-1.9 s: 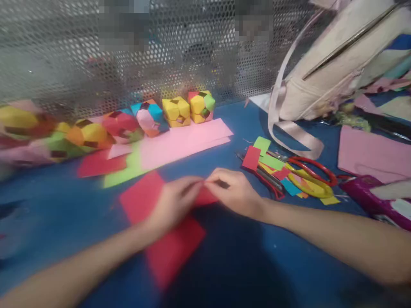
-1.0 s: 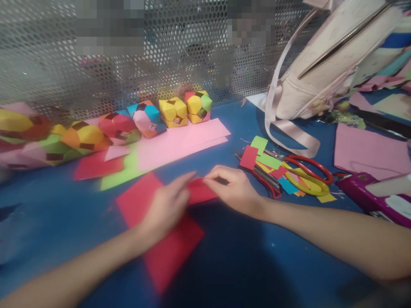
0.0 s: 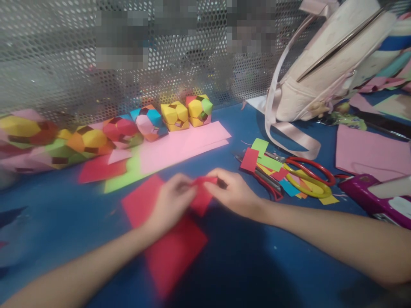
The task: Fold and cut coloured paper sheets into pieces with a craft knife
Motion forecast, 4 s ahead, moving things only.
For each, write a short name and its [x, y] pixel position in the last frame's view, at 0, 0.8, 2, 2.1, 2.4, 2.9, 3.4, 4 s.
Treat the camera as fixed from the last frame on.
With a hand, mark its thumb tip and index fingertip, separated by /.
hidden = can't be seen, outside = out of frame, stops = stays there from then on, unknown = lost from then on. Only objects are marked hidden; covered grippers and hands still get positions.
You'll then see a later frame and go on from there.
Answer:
right hand: [205, 184]/[204, 184] [206, 187]/[205, 187] [213, 187]/[211, 194] [212, 190]/[208, 195] [205, 188]/[204, 184] [205, 187]/[204, 189] [205, 184]/[204, 186] [205, 184]/[206, 190]

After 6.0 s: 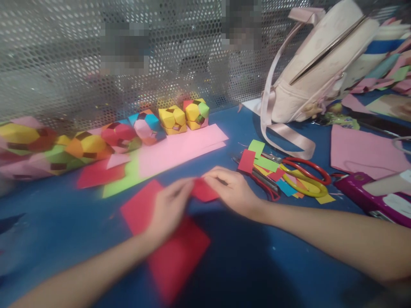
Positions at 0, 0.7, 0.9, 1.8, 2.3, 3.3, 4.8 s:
left hand: [192, 184]/[197, 181] [197, 188]/[194, 191] [198, 188]/[194, 191] [200, 189]/[199, 191] stops
right hand: [207, 178]/[203, 187] [205, 184]/[205, 183] [203, 188]/[206, 182] [205, 184]/[205, 188] [203, 188]/[206, 193] [205, 185]/[208, 190] [205, 186]/[212, 192]

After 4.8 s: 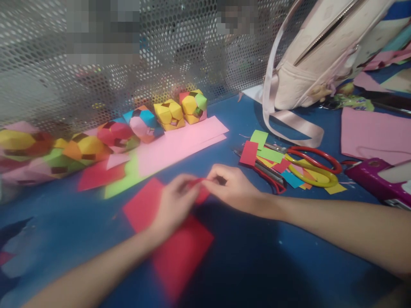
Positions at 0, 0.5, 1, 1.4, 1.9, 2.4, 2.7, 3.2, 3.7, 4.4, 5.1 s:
left hand: [200, 184]/[198, 185] [194, 183]/[194, 180] [201, 186]/[202, 185] [201, 187]/[205, 187] [199, 183]/[199, 183] [198, 184]/[198, 185] [198, 190]/[199, 189] [197, 191]/[197, 189] [195, 184]/[195, 179] [200, 184]/[199, 183] [194, 180]/[197, 177]
right hand: [205, 182]/[213, 188] [205, 183]/[211, 187] [205, 182]/[207, 188] [204, 183]/[205, 186] [206, 183]/[208, 187] [205, 187]/[205, 186] [206, 188]/[210, 192] [204, 187]/[208, 196] [205, 182]/[212, 192] stops

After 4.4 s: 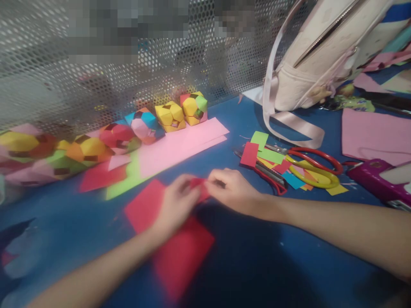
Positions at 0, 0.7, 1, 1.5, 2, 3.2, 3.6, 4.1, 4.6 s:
small folded red paper piece: [200, 188] [201, 189] [201, 190] [203, 190] [201, 187] [204, 157] stops
large red paper sheet: [171, 240] [171, 240] [171, 240] [171, 240] [171, 240] [168, 230] [173, 210] [191, 231] [198, 220]
red craft knife: [268, 175] [268, 175] [268, 175] [268, 175] [268, 175] [268, 175] [268, 175] [268, 175] [261, 170]
left hand: [201, 185]/[200, 184] [195, 181]/[198, 178] [197, 186]/[199, 186] [199, 187]/[200, 188] [200, 185]/[197, 182] [163, 166]/[159, 155] [173, 168]/[180, 164] [192, 202]/[205, 179] [196, 199]/[201, 181]
right hand: [206, 184]/[216, 192] [207, 187]/[214, 191] [206, 188]/[211, 191] [207, 187]/[211, 190] [207, 179]/[207, 185] [202, 243]/[204, 239] [213, 182]/[208, 191] [218, 180]/[207, 191] [253, 158]/[249, 163]

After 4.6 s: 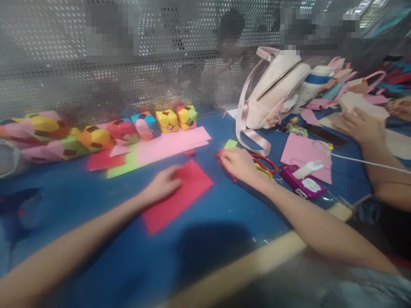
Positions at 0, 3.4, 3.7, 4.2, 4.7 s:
large red paper sheet: [179, 197] [193, 186] [193, 186] [192, 186] [186, 203]
left hand: [179, 181]/[184, 171] [175, 173]/[178, 171] [173, 182]/[180, 171] [174, 174]/[177, 170] [181, 182]/[186, 178]

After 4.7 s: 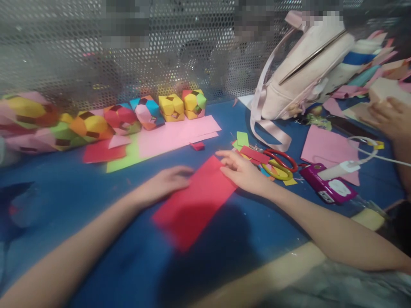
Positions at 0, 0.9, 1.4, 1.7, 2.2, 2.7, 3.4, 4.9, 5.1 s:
large red paper sheet: [196, 203] [222, 202] [219, 199] [217, 200] [218, 200] [214, 199] [209, 201] [198, 206] [198, 206]
left hand: [191, 180]/[195, 174] [186, 174]/[186, 171] [183, 178]/[190, 169] [183, 177]/[189, 169] [184, 175]/[187, 167] [182, 173]/[185, 166] [189, 170]/[185, 156] [186, 183]/[187, 186] [186, 183]/[188, 186]
right hand: [221, 167]/[215, 155] [217, 175]/[209, 165] [218, 176]/[210, 166] [220, 175]/[212, 167] [218, 177]/[210, 167] [219, 177]/[210, 166] [214, 175]/[213, 165] [207, 216]/[208, 223] [207, 217]/[208, 224]

